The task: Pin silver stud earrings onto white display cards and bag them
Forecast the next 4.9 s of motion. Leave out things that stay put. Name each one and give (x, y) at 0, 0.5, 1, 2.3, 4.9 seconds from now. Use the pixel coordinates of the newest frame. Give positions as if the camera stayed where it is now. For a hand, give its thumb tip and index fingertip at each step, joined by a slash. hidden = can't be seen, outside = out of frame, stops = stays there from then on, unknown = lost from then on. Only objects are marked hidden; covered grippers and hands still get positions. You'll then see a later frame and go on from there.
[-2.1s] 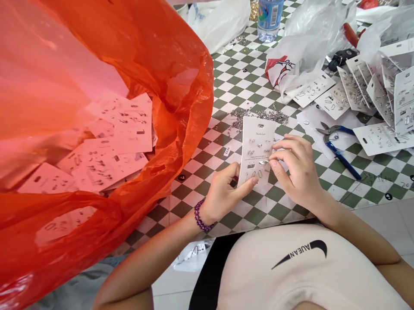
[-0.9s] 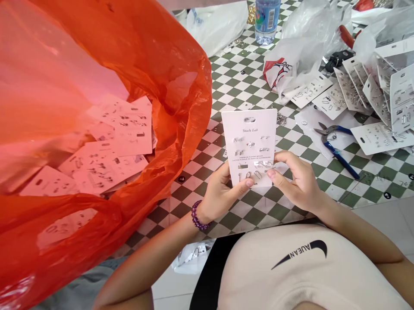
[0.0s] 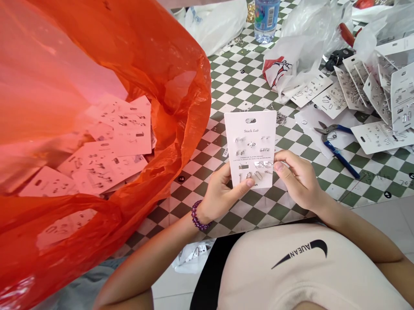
white earring display card: (251, 149) (251, 149) (250, 149) (251, 150) (182, 234)
left hand: (253, 180)/(252, 165) (253, 180)/(252, 165) (254, 180)/(253, 165) (253, 181)/(253, 165) (172, 273)/(150, 202)
right hand: (275, 164)/(270, 168) (274, 166)/(269, 167) (273, 165)/(268, 166) (271, 167)/(270, 168) (256, 127)/(254, 129)

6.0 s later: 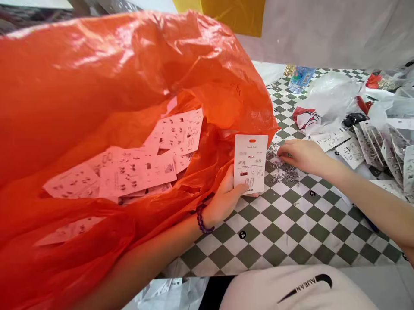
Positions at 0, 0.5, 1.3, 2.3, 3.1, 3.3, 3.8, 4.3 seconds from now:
white earring display card: (250, 164) (252, 166) (267, 165) (270, 177) (273, 167) (266, 162) (270, 168) (268, 166)
left hand: (255, 181)/(251, 160) (258, 183)/(254, 161) (264, 189)/(264, 181) (260, 186)/(265, 181) (257, 181)/(253, 177) (251, 175)/(249, 175) (260, 181)/(259, 174) (253, 175)/(254, 176)
right hand: (283, 156)/(281, 159) (284, 156)/(282, 161) (263, 182)/(260, 186) (281, 163)/(275, 151) (280, 153)/(274, 145) (282, 144)/(275, 130) (288, 157)/(285, 151) (297, 159)/(286, 158)

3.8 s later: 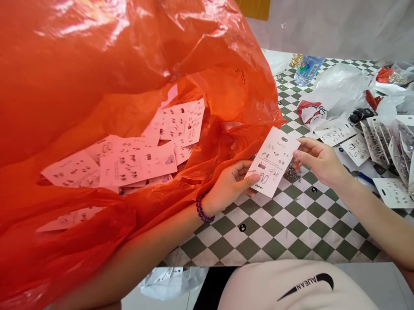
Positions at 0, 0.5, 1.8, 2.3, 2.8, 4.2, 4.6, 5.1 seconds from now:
white earring display card: (273, 162) (271, 160) (254, 187) (250, 193) (250, 193) (250, 214) (256, 157) (253, 156)
left hand: (263, 174)/(261, 168) (256, 169)/(256, 170) (259, 193)/(253, 195) (261, 210)/(250, 201) (263, 207)/(250, 202) (265, 222)/(254, 214) (250, 168)/(246, 169) (244, 164)/(243, 165)
right hand: (292, 151)/(289, 145) (302, 153)/(290, 152) (266, 198)/(265, 202) (263, 202)/(264, 206) (261, 202)/(260, 206) (270, 216)/(272, 225) (280, 179)/(276, 178) (286, 168)/(283, 172)

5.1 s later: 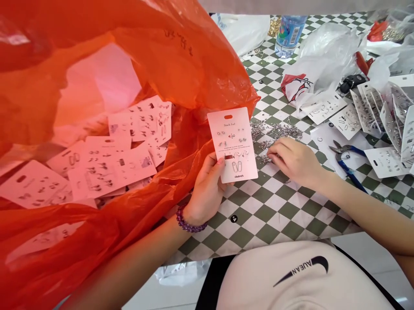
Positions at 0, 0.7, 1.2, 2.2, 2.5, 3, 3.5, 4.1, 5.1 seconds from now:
white earring display card: (234, 145) (239, 149) (243, 151) (235, 167) (238, 176) (233, 168) (233, 171) (235, 173) (233, 183)
left hand: (224, 155)/(225, 156) (229, 165)/(230, 160) (230, 165)/(232, 161) (255, 189)/(252, 187) (251, 199)/(245, 197) (245, 189)/(240, 188) (243, 187)/(236, 187) (251, 190)/(242, 192) (250, 202)/(236, 198)
right hand: (272, 153)/(270, 157) (260, 162)/(261, 168) (257, 160)/(264, 170) (255, 188)/(260, 196) (289, 140)/(283, 147) (282, 140)/(279, 142) (288, 155)/(285, 157) (259, 186)/(255, 188) (253, 204)/(255, 197)

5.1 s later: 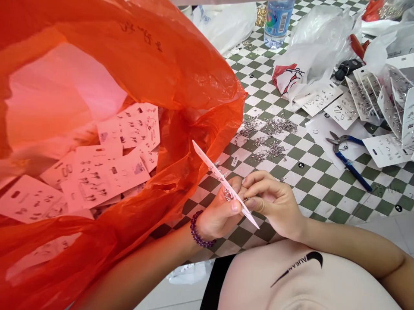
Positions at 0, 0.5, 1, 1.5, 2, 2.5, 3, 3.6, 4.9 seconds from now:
white earring display card: (225, 183) (227, 179) (233, 182) (236, 187) (239, 189) (251, 172) (252, 197) (275, 208) (269, 244)
left hand: (241, 203)/(230, 199) (242, 199)/(233, 196) (246, 204)/(235, 200) (249, 210)/(239, 201) (252, 216)/(246, 202) (242, 184)/(249, 176) (231, 194)/(239, 184) (235, 189)/(238, 189) (246, 203)/(244, 204)
right hand: (244, 205)/(246, 197) (245, 202)/(240, 198) (250, 202)/(247, 202) (247, 208)/(247, 212) (250, 212)/(251, 215) (267, 187)/(261, 185) (266, 207)/(261, 214) (277, 202)/(269, 197) (248, 134)/(250, 135)

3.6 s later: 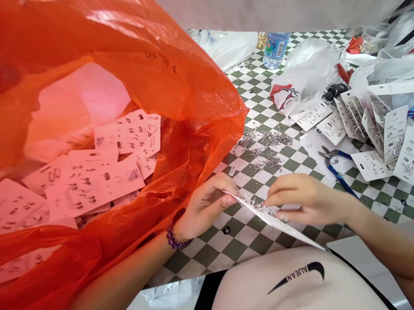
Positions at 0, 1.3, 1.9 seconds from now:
white earring display card: (272, 220) (265, 257) (259, 229)
left hand: (234, 200)/(237, 200) (244, 214)/(242, 215) (235, 201)/(236, 202)
right hand: (274, 214)/(266, 209) (247, 146)/(248, 147) (249, 144)/(249, 148)

